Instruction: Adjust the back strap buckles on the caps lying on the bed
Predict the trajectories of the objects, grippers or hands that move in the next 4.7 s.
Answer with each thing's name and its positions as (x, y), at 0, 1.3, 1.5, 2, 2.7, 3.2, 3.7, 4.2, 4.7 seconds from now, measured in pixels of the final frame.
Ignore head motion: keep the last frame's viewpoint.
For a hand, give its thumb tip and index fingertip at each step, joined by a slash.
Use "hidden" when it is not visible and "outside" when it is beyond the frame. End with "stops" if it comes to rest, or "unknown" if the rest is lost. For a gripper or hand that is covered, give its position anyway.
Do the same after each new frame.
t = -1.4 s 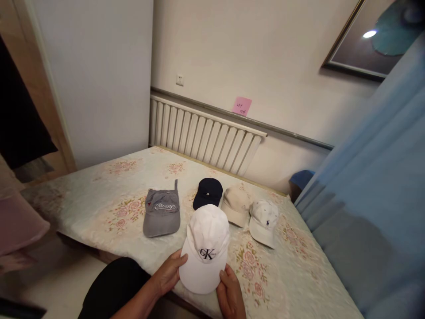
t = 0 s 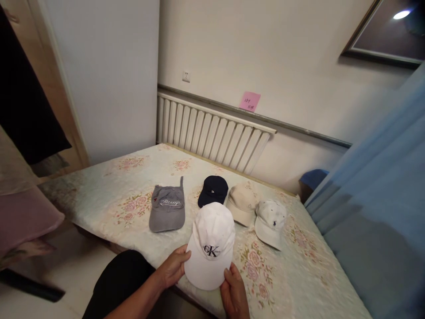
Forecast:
white cap with CK logo: (211, 245) (202, 238) (195, 233) (188, 234) (192, 234) (242, 244) (269, 255) (265, 251) (263, 260)
left hand: (192, 253)/(200, 245) (186, 243)/(193, 237) (183, 239)/(190, 234) (178, 238)/(180, 237) (178, 238)/(181, 235) (219, 249)/(221, 244) (242, 260)/(243, 254) (241, 258)/(241, 253) (235, 262)/(238, 259)
right hand: (225, 268)/(225, 256) (215, 263)/(215, 254) (210, 259)/(210, 251) (205, 261)/(207, 261) (207, 260)/(209, 259) (251, 272)/(252, 271) (276, 286)/(275, 285) (274, 282)/(272, 279) (276, 286)/(273, 283)

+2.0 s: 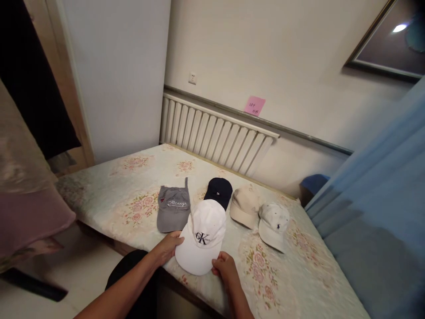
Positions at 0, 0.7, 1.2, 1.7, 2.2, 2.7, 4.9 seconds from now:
white cap with CK logo: (203, 235) (207, 235) (253, 246) (277, 257) (273, 253) (271, 262) (263, 268)
grey cap with Always lettering: (174, 207) (174, 207) (174, 207) (174, 207) (174, 207) (174, 207) (190, 230)
left hand: (188, 239)/(189, 238) (190, 239)/(191, 236) (229, 250)/(230, 245) (250, 261)/(251, 256) (248, 259)/(249, 255) (243, 263)/(245, 260) (179, 255)/(179, 249)
right hand: (213, 261)/(216, 261) (216, 261)/(218, 260) (260, 273)/(260, 272) (283, 287)/(281, 286) (281, 283)/(279, 280) (283, 287)/(279, 284) (224, 286)/(222, 287)

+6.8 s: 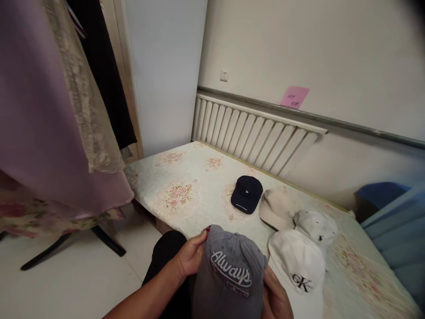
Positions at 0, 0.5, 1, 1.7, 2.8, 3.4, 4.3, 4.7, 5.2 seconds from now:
grey cap with Always lettering: (230, 273) (231, 275) (232, 274) (235, 276) (237, 272) (248, 212) (231, 253) stops
left hand: (208, 232)/(220, 237) (210, 235)/(217, 233) (211, 235)/(218, 234) (213, 239)/(220, 234) (213, 229)/(222, 227) (221, 201)/(228, 196) (222, 249)/(222, 244) (226, 246)/(222, 246) (232, 252)/(231, 249)
right hand: (264, 266)/(255, 251) (263, 274)/(252, 250) (267, 277)/(255, 250) (275, 271)/(263, 256) (276, 260)/(254, 252) (266, 215)/(268, 202) (256, 269)/(252, 262) (249, 262)/(251, 269) (249, 259)/(248, 253)

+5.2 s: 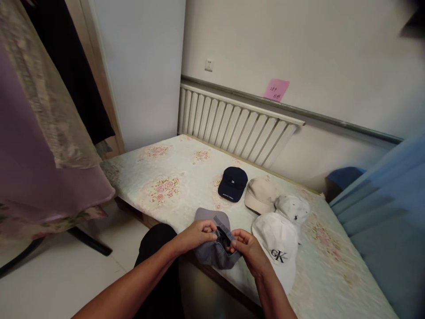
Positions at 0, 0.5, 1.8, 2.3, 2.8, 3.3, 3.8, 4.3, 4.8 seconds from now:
right hand: (232, 242)/(231, 236) (221, 240)/(220, 240) (228, 232)/(224, 237) (230, 234)/(227, 237) (224, 240)/(223, 245) (222, 241)/(220, 245) stops

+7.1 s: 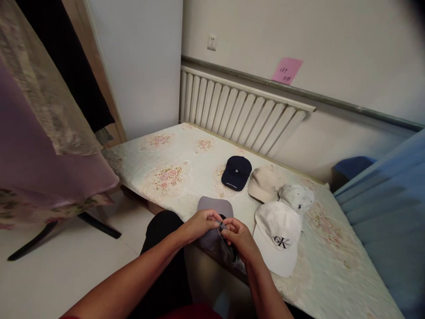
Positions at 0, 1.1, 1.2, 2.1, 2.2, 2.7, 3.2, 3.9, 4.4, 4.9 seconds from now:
left hand: (220, 226)/(222, 223) (222, 227)/(218, 227) (222, 228)/(217, 228) (215, 230)/(213, 227) (214, 229)/(212, 227) (218, 226)/(219, 227) (211, 238)/(217, 232) (208, 236)/(212, 233) (205, 239)/(211, 237) (209, 241)/(212, 238)
right hand: (223, 231)/(223, 224) (223, 233)/(221, 225) (224, 234)/(222, 226) (226, 237)/(225, 233) (226, 237)/(225, 233) (226, 239)/(224, 232) (230, 247)/(225, 238) (228, 237)/(224, 235) (226, 238)/(223, 237) (217, 244)/(214, 237)

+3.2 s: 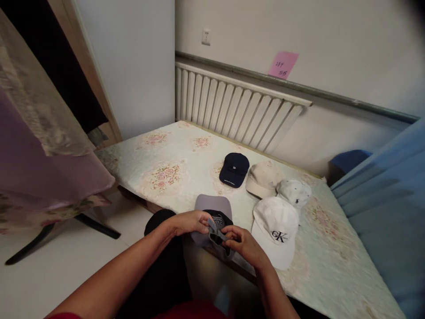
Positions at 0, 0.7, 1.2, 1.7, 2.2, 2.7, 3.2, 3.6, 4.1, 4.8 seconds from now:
grey cap with Always lettering: (214, 226) (213, 228) (212, 230) (212, 231) (212, 231) (213, 231) (214, 231) (213, 226) (222, 227) (214, 215)
left hand: (208, 235)/(214, 229) (206, 233)/(209, 230) (203, 236)/(208, 234) (207, 238)/(210, 235) (213, 234)/(211, 235) (211, 242)/(213, 241) (208, 239)/(210, 239) (212, 223)/(213, 224) (205, 195)/(207, 194) (201, 190)/(206, 187)
right hand: (228, 243)/(223, 234) (225, 233)/(222, 232) (224, 234)/(221, 234) (215, 241)/(212, 233) (214, 240)/(214, 235) (217, 238)/(215, 232) (238, 234)/(232, 231) (232, 239)/(226, 230) (246, 216)/(243, 218) (226, 195)/(226, 199)

